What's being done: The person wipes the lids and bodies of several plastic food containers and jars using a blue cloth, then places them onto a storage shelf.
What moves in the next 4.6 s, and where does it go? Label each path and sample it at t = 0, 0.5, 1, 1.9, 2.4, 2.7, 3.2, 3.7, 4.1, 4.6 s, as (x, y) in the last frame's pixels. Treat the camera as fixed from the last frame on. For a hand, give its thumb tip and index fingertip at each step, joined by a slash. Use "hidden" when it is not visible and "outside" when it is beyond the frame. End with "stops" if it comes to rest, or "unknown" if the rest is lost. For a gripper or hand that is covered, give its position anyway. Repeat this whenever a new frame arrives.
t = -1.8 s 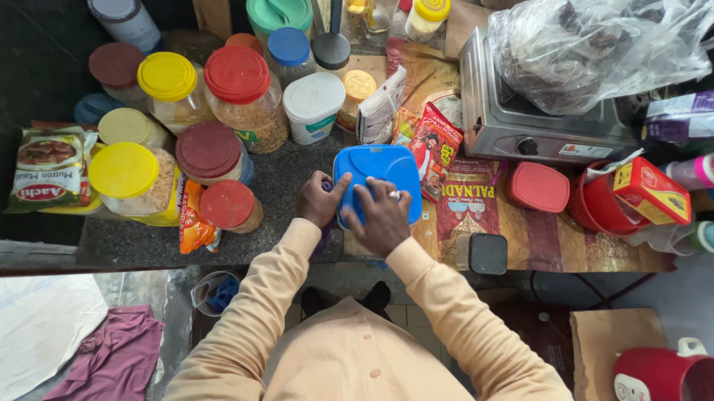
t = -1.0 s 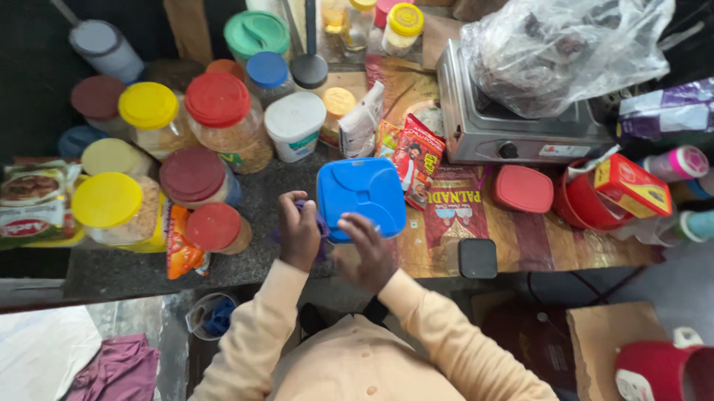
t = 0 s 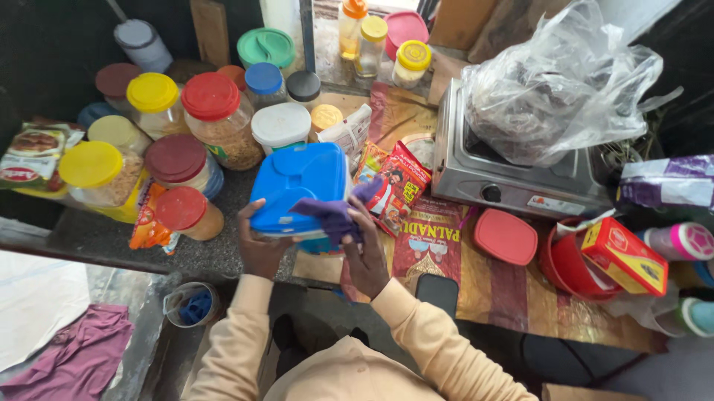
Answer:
blue-lidded Fruta Pop container: (301, 196) (350, 176) (380, 214) (450, 261) outside outside outside hidden hidden hidden
purple-blue cloth: (338, 214) (399, 250) (473, 217) (466, 321) outside outside outside outside hidden hidden
left hand: (303, 237)/(263, 202) (324, 222)/(268, 176) (308, 186)/(302, 152) (377, 353)/(379, 183) (556, 392)/(562, 259) outside/(706, 311) outside unknown
right hand: (351, 234)/(357, 212) (398, 266)/(400, 247) (442, 209)/(422, 193) (509, 312)/(492, 277) outside outside outside unknown

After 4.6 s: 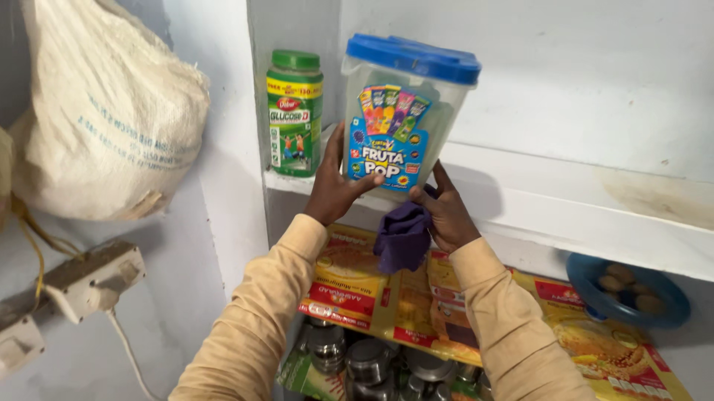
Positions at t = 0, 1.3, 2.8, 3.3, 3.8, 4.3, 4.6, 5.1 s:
blue-lidded Fruta Pop container: (402, 117) (381, 92) (345, 102) (346, 106) (354, 121) (354, 121) (354, 121) hidden
purple-blue cloth: (403, 235) (407, 182) (387, 175) (459, 147) (425, 259) (439, 366) outside hidden
left hand: (384, 179)/(343, 121) (366, 138)/(337, 98) (365, 156)/(349, 134) (356, 159)/(354, 142) (394, 223)/(394, 215) (434, 356)/(422, 361) (511, 382)/(508, 375) unknown
right hand: (414, 188)/(426, 155) (396, 141)/(407, 120) (360, 142)/(374, 109) (450, 106)/(449, 87) (457, 236)/(455, 230) (462, 336)/(454, 330) outside/(534, 386) unknown

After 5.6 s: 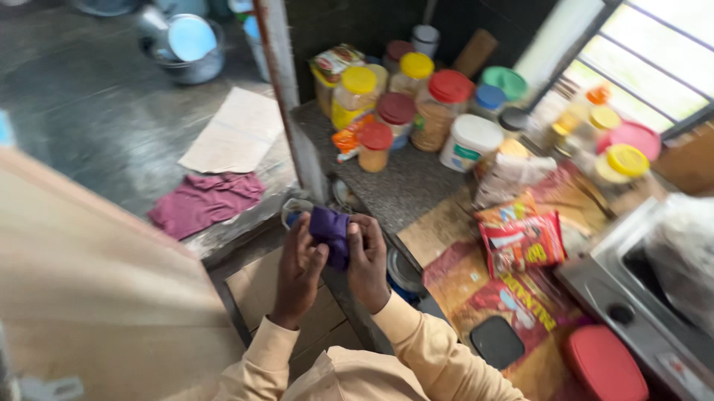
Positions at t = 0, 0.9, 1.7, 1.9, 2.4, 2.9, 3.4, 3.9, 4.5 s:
purple-blue cloth: (330, 234) (388, 145) (422, 121) (399, 132) (414, 117) (412, 42) (456, 92) (415, 77) (424, 56)
small red-lidded jar of orange grains: (375, 146) (375, 146) (368, 134) (373, 136) (401, 134) (419, 155) (413, 177) (402, 190) (403, 167)
left hand: (322, 248)/(307, 216) (368, 134)/(368, 148) (385, 87)/(366, 62) (385, 86)/(375, 64) (391, 66)/(393, 33) (410, 80)/(421, 42) (400, 105)/(421, 62) (396, 118)/(419, 77) (407, 100)/(419, 67)
right hand: (352, 228)/(344, 223) (406, 156)/(411, 150) (453, 116)/(462, 114) (401, 133)/(414, 133) (411, 120)/(419, 121) (401, 58)/(409, 37) (464, 89)/(478, 83) (430, 71)/(436, 68) (403, 67)/(413, 45)

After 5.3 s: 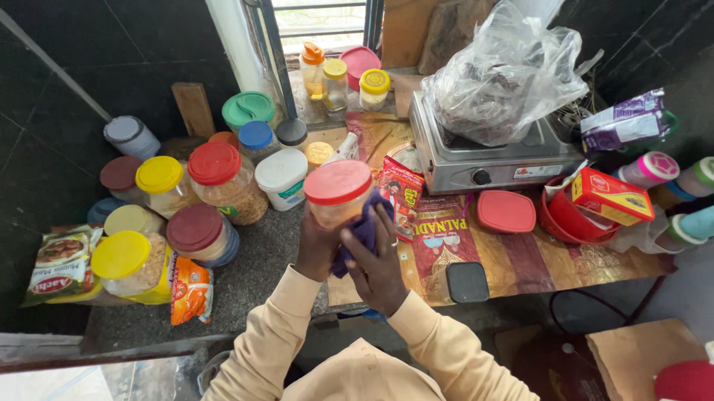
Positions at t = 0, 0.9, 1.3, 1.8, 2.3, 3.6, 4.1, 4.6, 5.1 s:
purple-blue cloth: (366, 231) (410, 212) (415, 209) (524, 206) (508, 224) (436, 174) (408, 218) (390, 225) (416, 245)
small red-lidded jar of orange grains: (339, 197) (373, 204) (371, 205) (485, 170) (475, 185) (385, 187) (340, 153) (359, 168) (399, 200)
left hand: (359, 217)/(339, 182) (372, 209)/(357, 165) (332, 174)/(372, 172) (399, 207)/(396, 205) (418, 217)/(426, 186) (371, 196)/(365, 160) (363, 183)/(302, 134) (360, 183)/(336, 148) (399, 235)/(380, 178)
right hand: (349, 257)/(347, 231) (416, 196)/(419, 168) (413, 218)/(396, 190) (501, 208)/(501, 180) (459, 222)/(468, 222) (437, 166)/(422, 141) (426, 207)/(401, 195) (420, 200)/(395, 184) (406, 237)/(429, 196)

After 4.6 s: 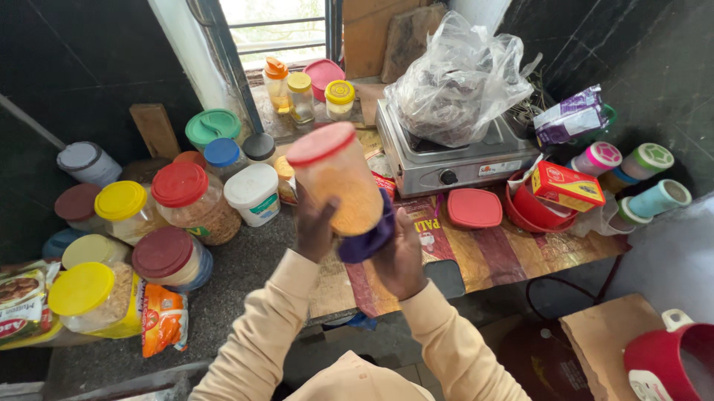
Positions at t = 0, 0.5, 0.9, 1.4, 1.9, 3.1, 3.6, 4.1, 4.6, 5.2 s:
purple-blue cloth: (370, 236) (398, 255) (433, 293) (532, 343) outside outside hidden hidden hidden hidden
small red-lidded jar of orange grains: (337, 180) (378, 211) (457, 245) (574, 285) (651, 348) outside hidden hidden hidden hidden
left hand: (338, 196)/(313, 160) (380, 247)/(358, 190) (424, 265)/(419, 230) (471, 323)/(467, 325) (610, 362)/(606, 312) outside unknown
right hand: (399, 210)/(374, 195) (387, 248)/(408, 205) (430, 285)/(443, 247) (598, 333)/(568, 281) outside outside unknown

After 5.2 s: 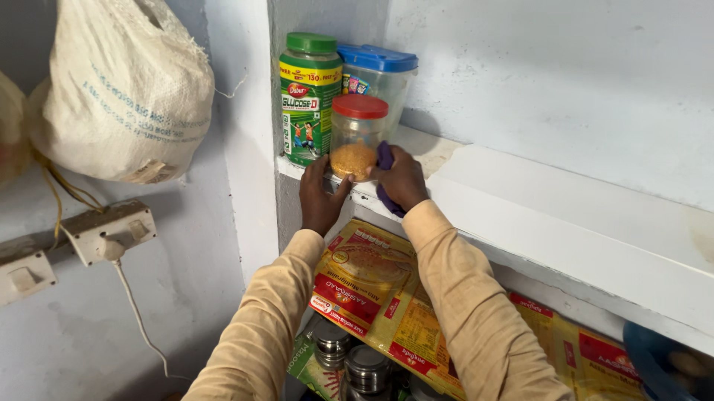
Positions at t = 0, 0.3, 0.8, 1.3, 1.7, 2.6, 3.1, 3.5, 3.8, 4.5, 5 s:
purple-blue cloth: (387, 184) (425, 183) (382, 348) outside hidden hidden hidden hidden hidden hidden hidden
left hand: (352, 178)/(328, 156) (334, 193)/(322, 171) (323, 339)/(326, 322) outside unknown
right hand: (364, 174)/(379, 153) (423, 181)/(439, 159) (388, 335)/(395, 307) outside unknown

